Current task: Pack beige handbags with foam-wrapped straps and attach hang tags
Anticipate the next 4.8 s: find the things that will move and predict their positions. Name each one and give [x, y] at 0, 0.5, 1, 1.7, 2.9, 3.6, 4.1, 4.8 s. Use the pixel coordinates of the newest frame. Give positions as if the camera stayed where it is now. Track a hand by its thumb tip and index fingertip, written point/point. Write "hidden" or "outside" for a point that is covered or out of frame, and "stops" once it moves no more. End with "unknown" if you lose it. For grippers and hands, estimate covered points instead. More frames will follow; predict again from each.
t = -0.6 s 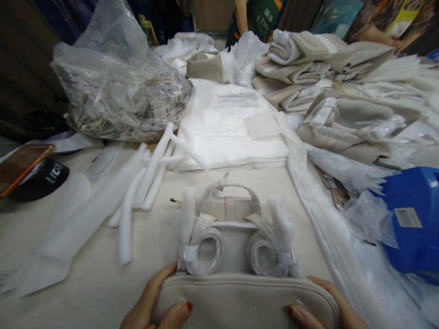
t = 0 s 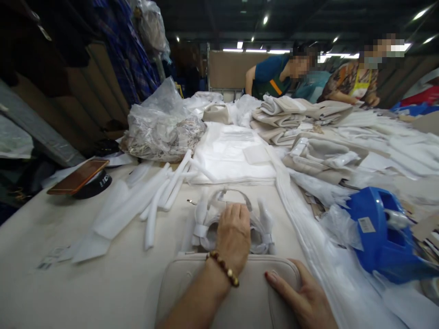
beige handbag with coiled foam-wrapped straps: [232, 267] [229, 261] [227, 261] [226, 260] [222, 257] [229, 238] [227, 243] [228, 227]
left hand: [238, 222]/[244, 216] [234, 211]/[238, 211] [232, 208]/[237, 212] [208, 212]/[201, 201] [240, 207]/[236, 207] [233, 203]/[236, 210] stops
right hand: [270, 269]/[271, 267] [255, 229]/[263, 232] [252, 222]/[242, 227] [250, 231]/[247, 237] [249, 227]/[251, 232] outside [381, 256]/[382, 266] [295, 193]/[292, 197]

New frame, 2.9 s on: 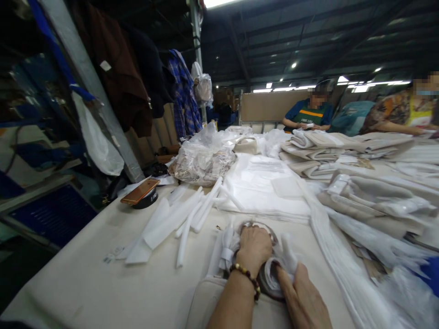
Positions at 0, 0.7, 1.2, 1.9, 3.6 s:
beige handbag with coiled foam-wrapped straps: [246, 294] [254, 275] [252, 279] [253, 261] [254, 288]
right hand: [277, 266]/[279, 273] outside outside [333, 237]/[330, 240] unknown

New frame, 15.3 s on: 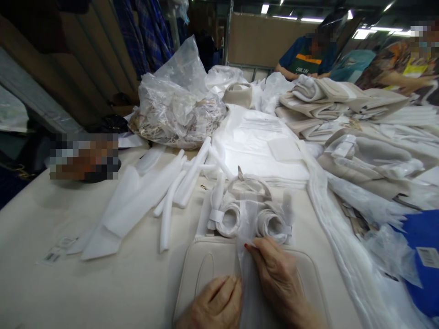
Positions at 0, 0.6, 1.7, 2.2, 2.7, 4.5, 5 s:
long white foam wrapping strip: [247, 260] [244, 251] [247, 260] [245, 257] [248, 245] hidden hidden
left hand: [241, 304]/[243, 298] [230, 232]/[231, 234] [240, 278]/[246, 265] [236, 278]/[242, 275] [246, 272]/[255, 250] unknown
right hand: [253, 244]/[251, 257] [255, 244]/[248, 258] [254, 244]/[253, 259] [254, 241]/[249, 254] [256, 239]/[250, 251] outside unknown

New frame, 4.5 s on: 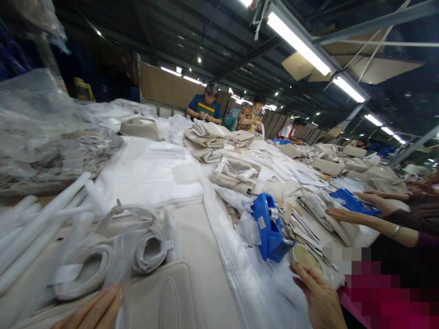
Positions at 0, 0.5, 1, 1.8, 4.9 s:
long white foam wrapping strip: hidden hidden [131, 280] [123, 281] [117, 292]

